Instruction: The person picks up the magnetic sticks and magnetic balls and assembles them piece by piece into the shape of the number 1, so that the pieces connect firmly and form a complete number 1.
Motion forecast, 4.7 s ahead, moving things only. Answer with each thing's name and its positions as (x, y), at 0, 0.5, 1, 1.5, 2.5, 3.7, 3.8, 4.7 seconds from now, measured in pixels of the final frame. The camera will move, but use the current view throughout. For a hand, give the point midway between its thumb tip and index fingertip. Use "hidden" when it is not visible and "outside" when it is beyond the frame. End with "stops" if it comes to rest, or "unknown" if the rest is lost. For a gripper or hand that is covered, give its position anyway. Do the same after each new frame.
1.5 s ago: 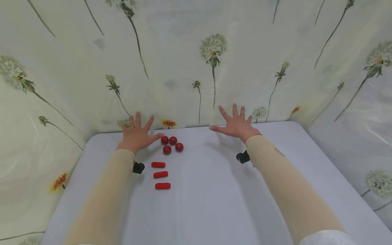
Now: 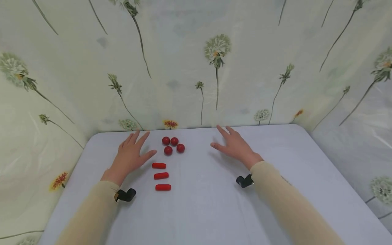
red magnetic ball: (181, 148) (181, 148) (181, 148) (181, 148) (181, 148) (180, 150) (180, 150) (194, 152)
left hand: (162, 142) (162, 156) (167, 178) (170, 186) stops
right hand: (222, 135) (218, 142) (215, 146) (209, 146) (194, 143) (189, 148) (188, 149) (201, 150)

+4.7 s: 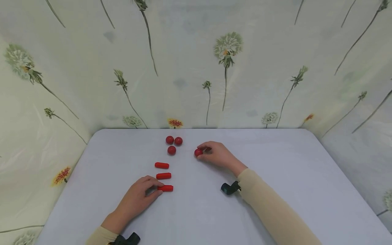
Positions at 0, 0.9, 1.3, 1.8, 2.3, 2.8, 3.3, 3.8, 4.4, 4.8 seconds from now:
red magnetic ball: (198, 153) (221, 154) (227, 154) (227, 155) (223, 156) (220, 155) (220, 155) (219, 155) (216, 156) (216, 156)
red magnetic stick: (165, 189) (165, 189) (165, 189) (165, 188) (166, 189) (166, 189) (183, 182) (198, 171) (205, 165) (207, 164)
left hand: (172, 187) (172, 187) (172, 187) (173, 187) (173, 188) (174, 189) (190, 183) (205, 171) (211, 166) (214, 164)
right hand: (206, 152) (227, 153) (232, 153) (234, 151) (230, 153) (227, 152) (228, 152) (227, 152) (224, 152) (224, 152)

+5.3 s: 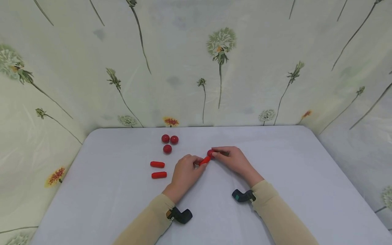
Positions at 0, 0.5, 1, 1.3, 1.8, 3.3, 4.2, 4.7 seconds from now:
left hand: (211, 161) (212, 162) (212, 162) (212, 163) (212, 163) (175, 147) stops

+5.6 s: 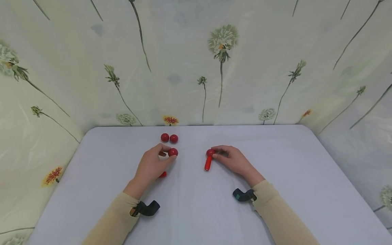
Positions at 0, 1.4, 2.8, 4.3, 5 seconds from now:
red magnetic ball: (173, 153) (195, 178) (201, 177) stops
left hand: (182, 153) (203, 176) (210, 175) stops

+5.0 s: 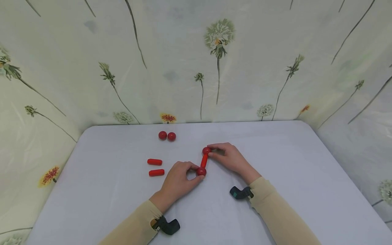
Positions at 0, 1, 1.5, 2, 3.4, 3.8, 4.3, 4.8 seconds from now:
red magnetic stick: (157, 173) (157, 173) (157, 173) (157, 173) (162, 174) (169, 177) (179, 180) (186, 181)
left hand: (209, 171) (193, 169) (171, 169) (169, 170) (174, 171) (181, 174) (189, 176) (197, 177)

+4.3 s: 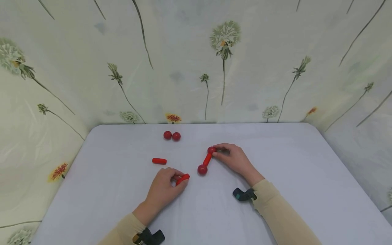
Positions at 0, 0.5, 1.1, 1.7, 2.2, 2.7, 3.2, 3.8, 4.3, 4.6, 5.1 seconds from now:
red magnetic stick: (183, 180) (190, 180) (194, 180) stops
left hand: (193, 176) (200, 177) (204, 176) (205, 175) (204, 175) (202, 177) stops

